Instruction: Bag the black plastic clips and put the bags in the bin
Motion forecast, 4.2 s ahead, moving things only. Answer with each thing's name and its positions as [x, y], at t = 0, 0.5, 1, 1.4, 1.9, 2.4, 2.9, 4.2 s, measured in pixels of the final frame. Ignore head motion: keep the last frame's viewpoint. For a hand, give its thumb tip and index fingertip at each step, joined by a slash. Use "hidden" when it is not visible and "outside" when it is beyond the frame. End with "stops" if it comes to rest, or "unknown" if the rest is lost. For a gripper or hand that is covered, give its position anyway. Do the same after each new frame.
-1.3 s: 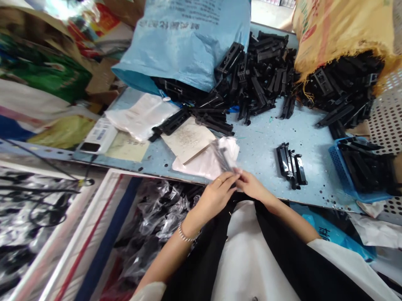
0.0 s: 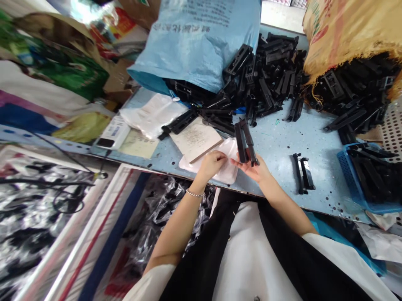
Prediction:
black plastic clip pair: [245, 142] [245, 140] [240, 144] [239, 171] [227, 166] hidden hidden hidden
black plastic clip pair: [303, 174] [303, 174] [303, 174] [303, 174] [303, 174] [303, 173] [260, 159] [256, 170]
small clear plastic bag: [226, 162] [227, 161] [224, 161] [228, 156] [226, 160] [166, 200] hidden hidden
left hand: [226, 160]/[227, 162] [228, 161]/[227, 164] [215, 157]/[220, 157] [215, 163]/[225, 150] [229, 191]/[237, 177] [173, 194]/[172, 195] [228, 160]/[226, 163] [211, 165]/[220, 156]
right hand: [249, 151]/[247, 155] [249, 147]/[244, 152] [239, 147]/[239, 150] [243, 174]/[239, 177] [236, 181]/[231, 172] [305, 178]/[307, 177] [261, 165]/[257, 164] [253, 175]/[245, 178]

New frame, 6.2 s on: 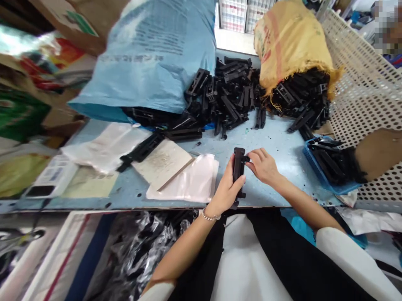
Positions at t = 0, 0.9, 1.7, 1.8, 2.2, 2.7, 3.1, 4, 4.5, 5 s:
black plastic clip pair: [239, 170] [257, 180] [248, 181] stops
black plastic clip pair: [260, 118] [261, 117] [248, 163] [237, 164] [233, 154] [282, 182] stops
black plastic clip pair: hidden hidden hidden hidden hidden hidden [229, 135] [241, 165] [225, 160] [267, 186]
left hand: [243, 176]/[233, 153] [253, 179]/[254, 168] [250, 164]/[242, 151] [241, 158]/[235, 150] [233, 154]/[232, 153] [239, 158]/[235, 151] [232, 144]/[233, 146] [246, 170]/[235, 153] [227, 160]/[228, 156] [233, 164]/[229, 155]
right hand: [244, 165]/[246, 161] [263, 117]/[265, 119] [252, 153]/[250, 161] [246, 165]/[245, 172] [241, 159]/[241, 167] [239, 130]/[235, 129] [241, 165]/[241, 161] [247, 152]/[249, 155] [233, 174]/[238, 177] [237, 137]/[238, 127]

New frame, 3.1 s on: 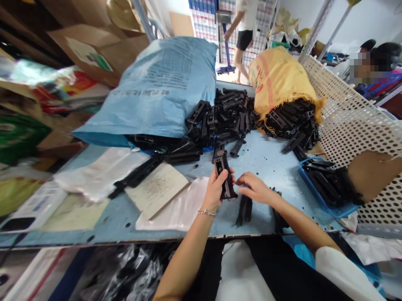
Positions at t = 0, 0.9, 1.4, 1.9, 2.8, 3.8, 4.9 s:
black plastic clip pair: [223, 173] [236, 195] [221, 189] [263, 212] stops
black plastic clip pair: hidden [237, 150] [237, 150] [234, 154] [229, 189] hidden [244, 215]
black plastic clip pair: hidden hidden hidden hidden hidden [230, 215] [228, 200]
left hand: [227, 170]/[229, 171] [242, 196]/[231, 177] [223, 185]/[224, 180] [229, 187]/[225, 178] [230, 176]/[230, 171] [235, 194]/[239, 196] [229, 185]/[231, 187]
right hand: [237, 190]/[237, 185] [242, 178]/[244, 179] [229, 199]/[235, 201] [234, 160]/[234, 150] [237, 186]/[238, 184] [237, 198]/[245, 201] [235, 199]/[240, 198]

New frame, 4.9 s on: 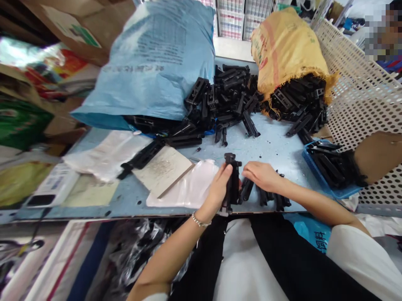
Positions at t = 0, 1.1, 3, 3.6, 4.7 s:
black plastic clip pair: [231, 180] [233, 161] [230, 178] [215, 164] [212, 195]
small clear plastic bag: hidden hidden [190, 186] [196, 187] [199, 181]
left hand: [232, 166]/[234, 168] [232, 159]/[235, 155] [222, 182]/[214, 173] [197, 181]/[196, 184] [180, 184]/[193, 177]
right hand: [239, 179]/[244, 179] [246, 162]/[240, 178] [234, 194]/[232, 184] [220, 168]/[217, 173] [222, 190]/[211, 205]

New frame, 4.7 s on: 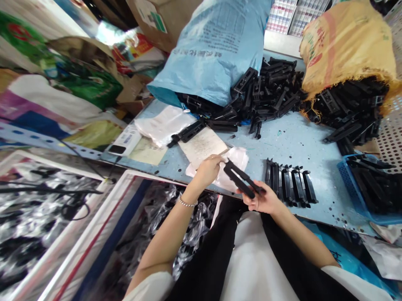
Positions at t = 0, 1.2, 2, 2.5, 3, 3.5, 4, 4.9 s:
black plastic clip pair: [287, 184] [287, 184] [287, 184] [287, 184] [287, 184] [284, 184] [278, 179] [247, 185]
black plastic clip pair: [272, 176] [271, 178] [255, 153] [245, 177] [234, 179] hidden hidden hidden
small clear plastic bag: [232, 165] [148, 255] hidden hidden hidden hidden hidden hidden
small clear plastic bag: hidden [226, 168] [229, 170] [233, 165] [233, 171] [201, 204] hidden hidden
small clear plastic bag: hidden hidden hidden hidden hidden [225, 169] [231, 168] [234, 165]
left hand: [216, 164]/[226, 160] [164, 232]/[154, 240] [230, 166]/[229, 167] [220, 166]/[228, 156] [235, 202]/[242, 190] [201, 201]/[200, 204] [232, 168]/[228, 172] [221, 172]/[230, 157]
right hand: [252, 178]/[240, 189] [273, 186]/[278, 186] [252, 159]/[252, 162] [247, 181]/[241, 189] unknown

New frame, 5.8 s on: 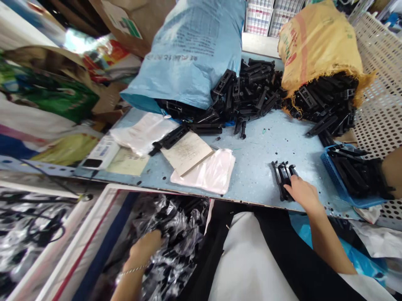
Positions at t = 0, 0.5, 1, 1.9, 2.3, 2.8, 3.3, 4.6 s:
black plastic clip pair: [295, 176] [295, 176] [295, 176] [295, 176] [295, 176] [287, 176] [245, 153] [234, 145]
black plastic clip pair: [281, 181] [266, 174] [225, 148] [223, 173] [187, 202] hidden hidden hidden
small clear plastic bag: [212, 171] [219, 168] [217, 172] [225, 166] [181, 200] hidden hidden hidden
right hand: [286, 183]/[290, 181] [270, 180]/[270, 181] [230, 155]/[230, 158] [229, 179]/[228, 183] [235, 195]/[227, 192] [291, 184]/[291, 184] [247, 163]/[246, 167] [237, 153]/[236, 158]

